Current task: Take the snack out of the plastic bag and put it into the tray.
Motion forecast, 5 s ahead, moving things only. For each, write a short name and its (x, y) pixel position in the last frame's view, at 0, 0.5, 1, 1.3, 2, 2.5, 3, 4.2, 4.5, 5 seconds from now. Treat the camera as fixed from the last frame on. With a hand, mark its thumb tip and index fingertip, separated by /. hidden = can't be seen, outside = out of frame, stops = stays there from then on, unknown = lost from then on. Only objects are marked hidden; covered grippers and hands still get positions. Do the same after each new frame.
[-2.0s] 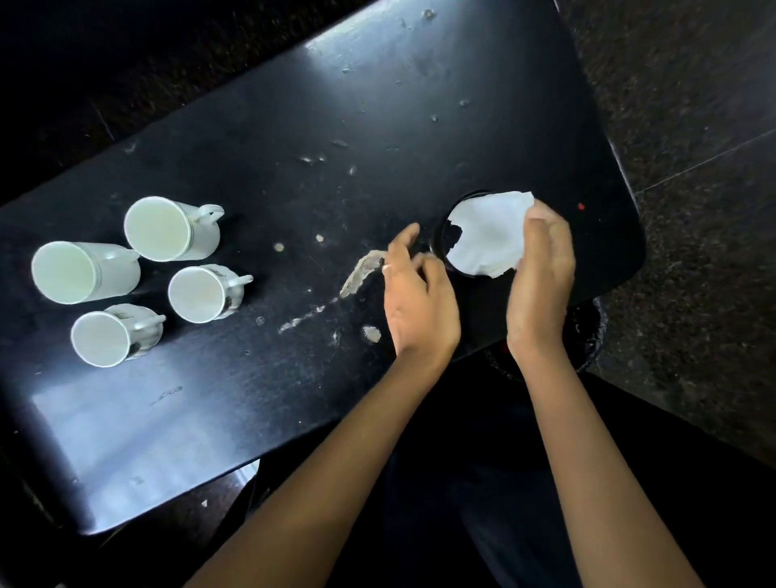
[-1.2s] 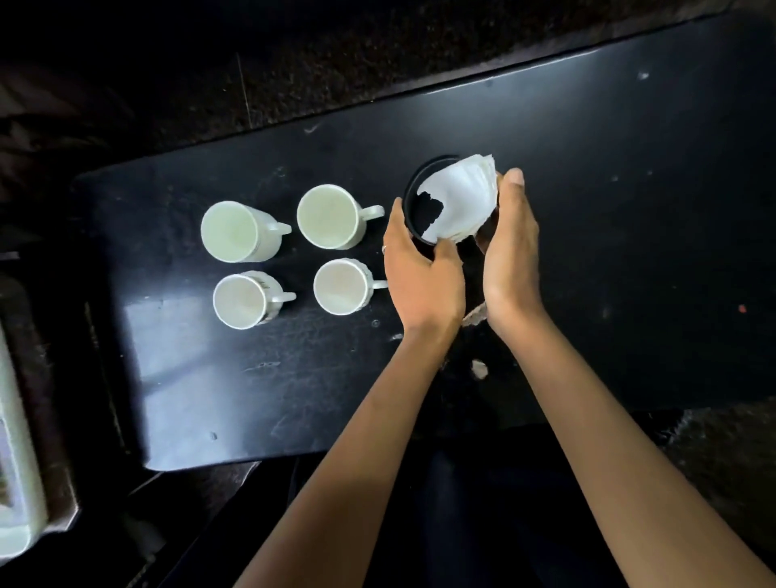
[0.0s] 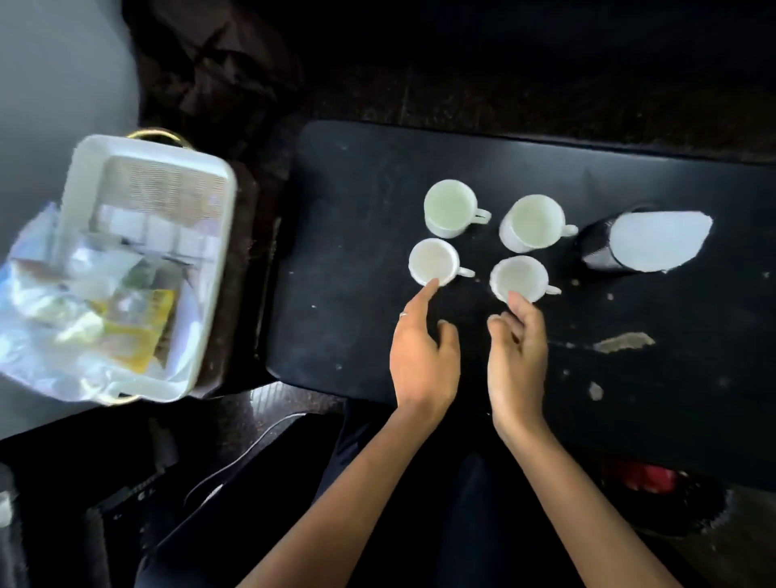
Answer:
clear zip bag with blue seal: (79, 309) (79, 309) (79, 309) (121, 302) (94, 280) (139, 247) (107, 266) (108, 265) (132, 278) (162, 322)
green snack packet: (55, 303) (55, 303) (55, 303) (73, 298) (5, 271) hidden hidden hidden hidden hidden
yellow snack packet: (131, 327) (131, 327) (131, 327) (160, 332) (129, 327) (147, 317) (128, 332) hidden hidden hidden
left hand: (441, 325)/(436, 278) (135, 322)/(108, 293) (69, 369)/(31, 368) (53, 360)/(25, 391) (11, 358)/outside (78, 389)/(13, 326) (36, 405)/(35, 362) outside outside outside
right hand: (497, 315)/(508, 287) (153, 285)/(145, 256) (80, 356)/(61, 318) (143, 365)/(101, 329) outside outside outside outside (16, 420)/(9, 414) outside

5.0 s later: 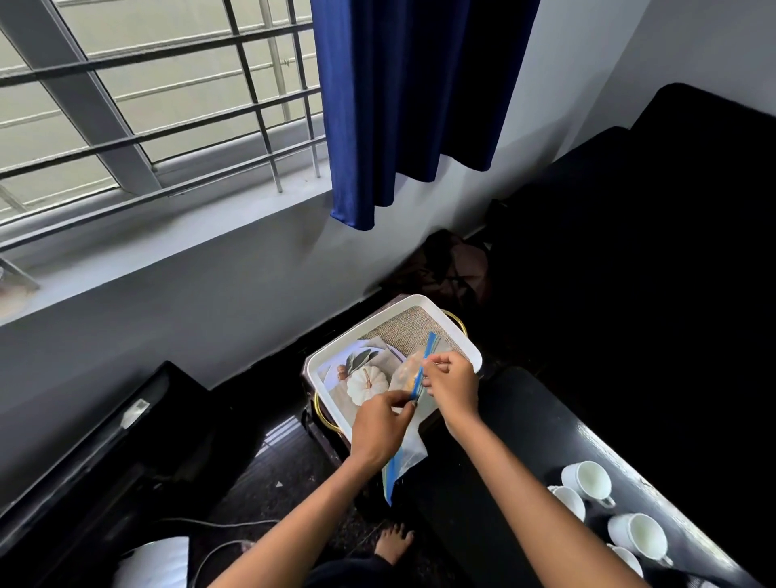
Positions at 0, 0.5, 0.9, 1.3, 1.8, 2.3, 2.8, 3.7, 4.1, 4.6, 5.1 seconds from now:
clear zip bag with blue seal: (410, 410) (412, 416) (416, 419) (410, 429) (409, 432) (400, 432) (403, 427) (412, 411) (415, 412) (420, 400) (419, 388)
left hand: (412, 400)/(416, 394) (414, 403)/(419, 393) (423, 391)/(423, 382) (423, 370)/(428, 376) (424, 375)/(426, 384) (409, 370)/(413, 379) (416, 366)/(414, 367) (394, 368)/(399, 381) (415, 384)/(408, 392) (398, 390)/(403, 399) (382, 373)/(389, 385)
right hand: (423, 361)/(425, 364) (421, 364)/(427, 376) (428, 381)/(427, 380) (428, 388)/(430, 396) (431, 376)/(433, 382) (432, 379)/(436, 386) (414, 394)/(410, 398) (437, 386)/(436, 391) (424, 403)/(421, 412) (436, 411)/(432, 402) (429, 397)/(439, 396)

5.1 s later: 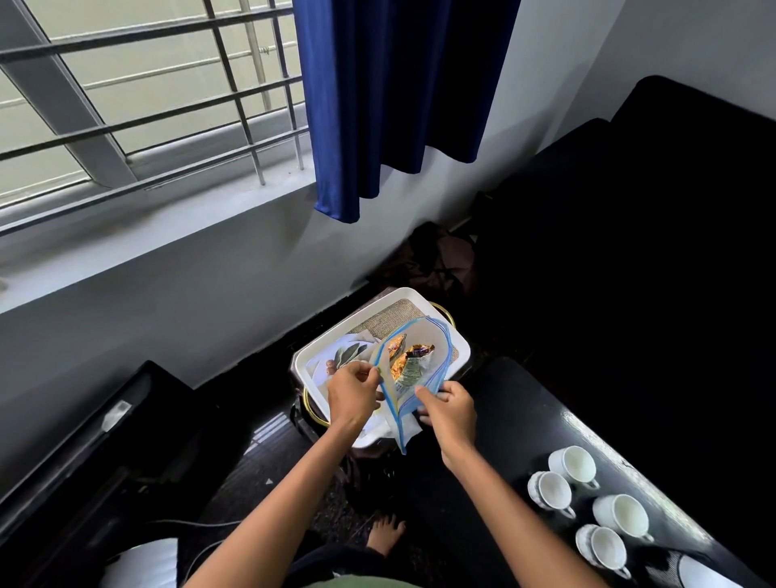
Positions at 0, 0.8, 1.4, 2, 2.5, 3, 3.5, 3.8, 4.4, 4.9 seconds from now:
clear zip bag with blue seal: (409, 379) (415, 372) (432, 388) (424, 392) (398, 386) (391, 395) (381, 402) (373, 396) (318, 399) (331, 403)
brown and orange snack packet: (410, 358) (417, 362) (431, 383) (412, 396) (406, 391) (404, 387) (398, 400) (402, 383) (439, 353) (424, 340)
green snack packet: hidden hidden hidden (391, 367) (364, 368) (348, 368) (339, 371) (324, 369) (269, 384) (281, 388)
yellow snack packet: hidden hidden hidden (385, 410) (358, 424) (343, 427) (338, 429) (328, 426) (282, 442) (296, 446)
left hand: (371, 366)/(378, 378) (376, 380)/(385, 391) (418, 389)/(415, 399) (376, 387)/(387, 394) (330, 371)/(376, 390) (317, 377)/(350, 391) (311, 380)/(348, 387) (296, 386)/(331, 387) (247, 407)/(280, 406) (256, 414)/(291, 411)
right hand: (418, 389)/(428, 387) (441, 399)/(441, 405) (447, 366)/(443, 372) (426, 363)/(416, 362) (454, 307)/(408, 330) (426, 364)/(435, 371) (408, 399)/(407, 391) (405, 381)/(410, 366) (431, 352)/(445, 357) (432, 349)/(437, 362)

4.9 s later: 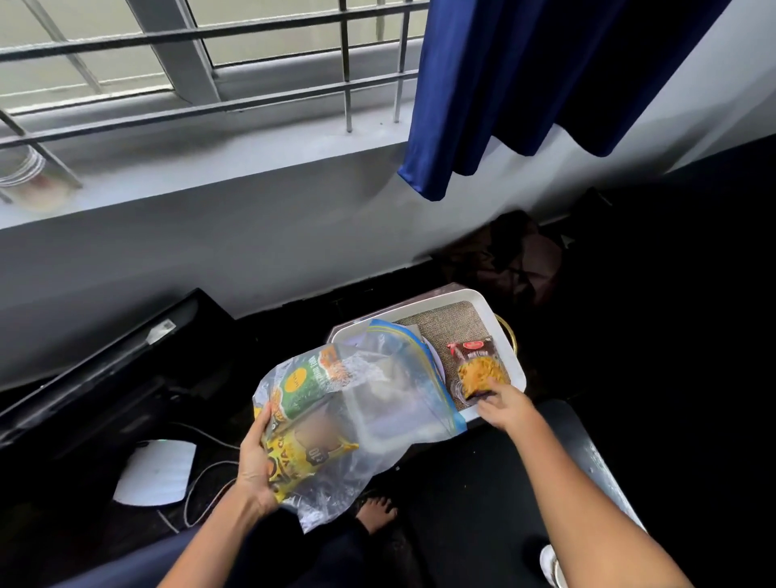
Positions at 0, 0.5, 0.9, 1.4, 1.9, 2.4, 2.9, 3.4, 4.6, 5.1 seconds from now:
clear zip bag with blue seal: (354, 415) (383, 416) (420, 440) (418, 458) (414, 469) (389, 449) (330, 436) (326, 445) (387, 465) (388, 461)
green snack packet: (307, 381) (338, 379) (381, 388) (395, 406) (399, 415) (422, 425) (474, 405) (446, 382) (430, 385) (430, 385)
yellow snack packet: (306, 451) (330, 441) (354, 450) (360, 459) (353, 459) (333, 445) (280, 447) (270, 455) (346, 443) (355, 445)
left hand: (274, 402)/(310, 411) (306, 391)/(341, 408) (340, 394)/(371, 419) (351, 410)/(352, 414) (355, 418)/(366, 440) (322, 412)/(339, 430) (256, 420)/(276, 438) (255, 431)/(274, 453) (322, 407)/(347, 441) (332, 430)/(339, 435)
right hand: (483, 381)/(484, 392) (474, 379)/(473, 374) (440, 396)/(432, 392) (426, 407)/(417, 407) (428, 431)/(416, 427) (442, 436)/(438, 423) (475, 423)/(485, 422) (449, 406)/(457, 410) (394, 460)/(377, 454) (374, 451)/(378, 435)

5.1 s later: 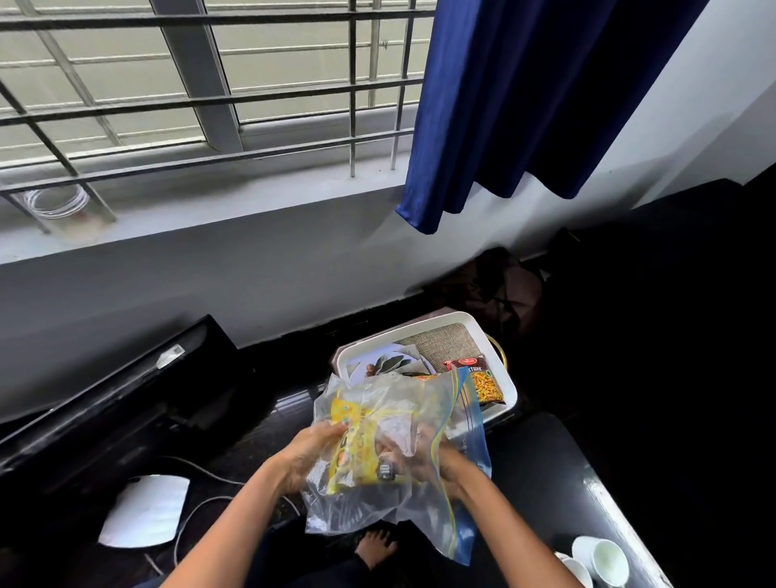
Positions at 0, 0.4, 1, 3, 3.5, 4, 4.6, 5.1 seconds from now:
clear zip bag with blue seal: (398, 458) (367, 451) (277, 435) hidden (533, 451) (555, 482) outside outside
yellow snack packet: (366, 446) (391, 442) (418, 440) (394, 407) stops
left hand: (346, 429)/(351, 437) (317, 419)/(323, 419) (220, 451)/(236, 442) unknown
right hand: (385, 447)/(388, 434) (401, 443)/(408, 435) (415, 432)/(425, 438) unknown

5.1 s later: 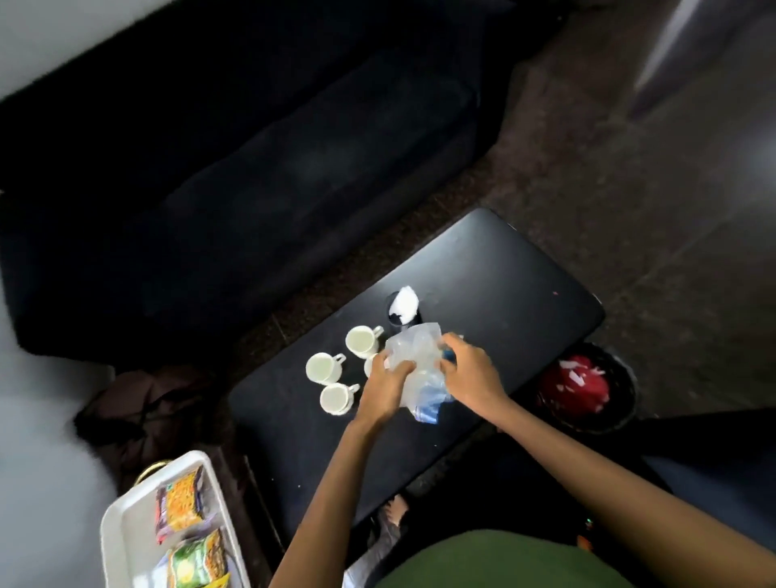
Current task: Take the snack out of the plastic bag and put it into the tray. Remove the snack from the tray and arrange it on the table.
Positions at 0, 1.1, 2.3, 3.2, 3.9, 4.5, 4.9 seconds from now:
clear zip bag with blue seal: (420, 367) (601, 362) (575, 376) hidden hidden hidden hidden
yellow snack packet: (218, 582) (218, 582) (218, 582) (218, 582) outside outside (233, 534)
left hand: (417, 365)/(404, 354) (596, 363)/(584, 352) (437, 384)/(418, 366) outside outside outside (198, 581)/(203, 586)
right hand: (440, 359)/(439, 350) (613, 377)/(643, 396) (486, 369)/(485, 341) (222, 572)/(217, 552) outside outside (218, 533)/(221, 543)

